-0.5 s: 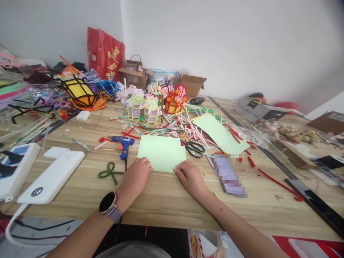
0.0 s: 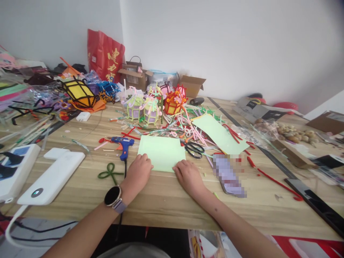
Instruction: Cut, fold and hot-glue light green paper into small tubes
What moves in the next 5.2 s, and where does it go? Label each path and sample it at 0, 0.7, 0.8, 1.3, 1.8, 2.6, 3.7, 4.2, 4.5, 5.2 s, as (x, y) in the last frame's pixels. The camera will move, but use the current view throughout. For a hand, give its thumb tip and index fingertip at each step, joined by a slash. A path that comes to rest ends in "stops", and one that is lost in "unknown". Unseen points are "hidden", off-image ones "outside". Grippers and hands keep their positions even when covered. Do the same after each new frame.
left hand: (151, 166)/(148, 169) (149, 165)/(148, 168) (149, 165)/(149, 168) (150, 165)/(149, 167) (148, 169)/(148, 171) (149, 163)/(147, 165) (153, 163)/(151, 166) (153, 161)/(152, 164) (153, 161)/(151, 164) (152, 157)/(154, 157)
right hand: (175, 167)/(176, 171) (174, 166)/(177, 170) (174, 166)/(177, 170) (174, 166)/(176, 170) (175, 170)/(177, 173) (174, 166)/(175, 166) (168, 164)/(167, 163) (169, 163)/(169, 165) (170, 164)/(169, 165) (178, 158)/(173, 155)

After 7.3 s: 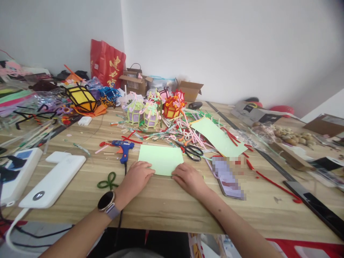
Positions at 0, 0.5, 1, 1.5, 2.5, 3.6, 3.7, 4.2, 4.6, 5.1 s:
left hand: (151, 173)/(155, 175) (150, 170)/(149, 175) (149, 167)/(147, 172) (149, 167)/(147, 171) (151, 175)/(153, 178) (148, 178)/(154, 175) (148, 178)/(154, 174) (145, 177)/(149, 176) (135, 175)/(136, 178) (142, 169)/(144, 172)
right hand: (173, 176)/(172, 177) (174, 171)/(173, 176) (174, 169)/(173, 172) (174, 169)/(173, 172) (160, 177)/(155, 174) (191, 171)/(182, 167) (186, 168)/(177, 163) (166, 180)/(161, 179) (167, 180)/(159, 177) (171, 180)/(159, 176)

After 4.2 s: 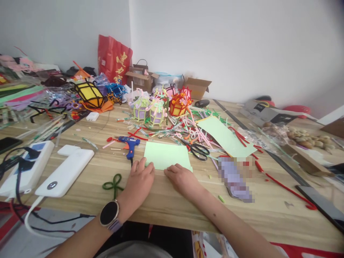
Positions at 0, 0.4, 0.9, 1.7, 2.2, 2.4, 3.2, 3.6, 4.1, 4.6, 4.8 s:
light green paper sheet: (167, 156) (167, 156) (167, 157) (166, 157) (168, 158) (168, 158) (168, 158) (167, 157) (167, 158) (167, 157) (159, 149)
left hand: (150, 173)/(154, 172) (141, 170)/(142, 174) (147, 165)/(149, 168) (143, 165)/(144, 164) (139, 162)/(145, 162) (138, 158)/(145, 162) (141, 162)/(145, 163) (140, 162)/(142, 164) (140, 163)/(143, 165) (140, 153)/(143, 150) (149, 151)/(148, 166)
right hand: (171, 177)/(166, 176) (172, 177)/(164, 174) (176, 178)/(164, 173) (189, 170)/(184, 173) (149, 166)/(146, 163) (148, 164)/(146, 166) (146, 167)/(144, 173) (148, 169)/(144, 172) (149, 170)/(145, 173) (150, 165)/(145, 168) (163, 166)/(155, 167)

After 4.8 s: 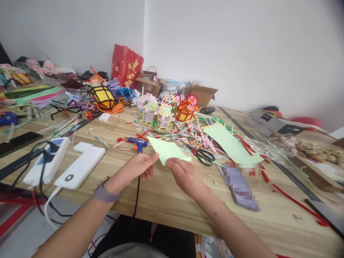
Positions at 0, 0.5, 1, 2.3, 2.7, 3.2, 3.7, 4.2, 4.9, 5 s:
light green paper sheet: (168, 150) (155, 140) (144, 131) (145, 128) (146, 129) (146, 129) (147, 129) (151, 133) (171, 152) (170, 155)
black scissors: (203, 155) (199, 153) (210, 153) (169, 165) (169, 166) (168, 166) (169, 167) (199, 164) (205, 167) (205, 167)
right hand: (172, 167)/(164, 167) (201, 155)/(197, 152) (204, 153)/(204, 145) (165, 163)/(166, 173) (163, 164)/(165, 175) (163, 165)/(167, 175) (164, 165)/(167, 175) (196, 168)/(193, 160) (175, 161)/(174, 165) (174, 162)/(174, 165)

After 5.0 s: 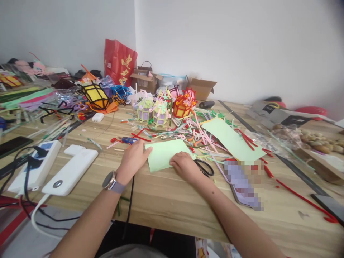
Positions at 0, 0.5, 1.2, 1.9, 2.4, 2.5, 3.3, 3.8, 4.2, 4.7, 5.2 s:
left hand: (152, 149)/(150, 148) (152, 162)/(153, 165) (152, 163)/(153, 164) (143, 160)/(151, 160) (145, 161)/(149, 161) (145, 162)/(149, 161) (149, 160)/(150, 162) (150, 159)/(152, 160) (152, 161)/(155, 162) (155, 160)/(160, 160) (157, 158)/(162, 162)
right hand: (171, 161)/(171, 164) (195, 170)/(198, 166) (163, 162)/(160, 163) (158, 163)/(154, 161) (152, 165)/(149, 168) (152, 167)/(150, 171) (155, 168)/(151, 169) (160, 166)/(154, 167) (161, 168)/(159, 173) (164, 165)/(162, 170) (166, 163)/(163, 167)

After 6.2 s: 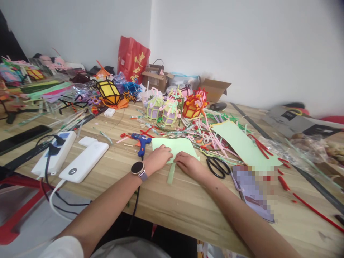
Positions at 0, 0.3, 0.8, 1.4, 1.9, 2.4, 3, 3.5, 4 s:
left hand: (168, 158)/(172, 161) (167, 158)/(176, 160) (171, 158)/(176, 161) (170, 156)/(179, 159) (173, 158)/(182, 159) (179, 156)/(183, 159) (179, 156)/(188, 159) (181, 157)/(192, 159) (186, 158)/(194, 159)
right hand: (177, 162)/(173, 165) (181, 165)/(176, 168) (181, 162)/(177, 164) (184, 163)/(178, 162) (186, 164)/(183, 168) (188, 162)/(184, 164) (196, 163)/(188, 162) (198, 166)/(193, 167) (199, 163)/(195, 166)

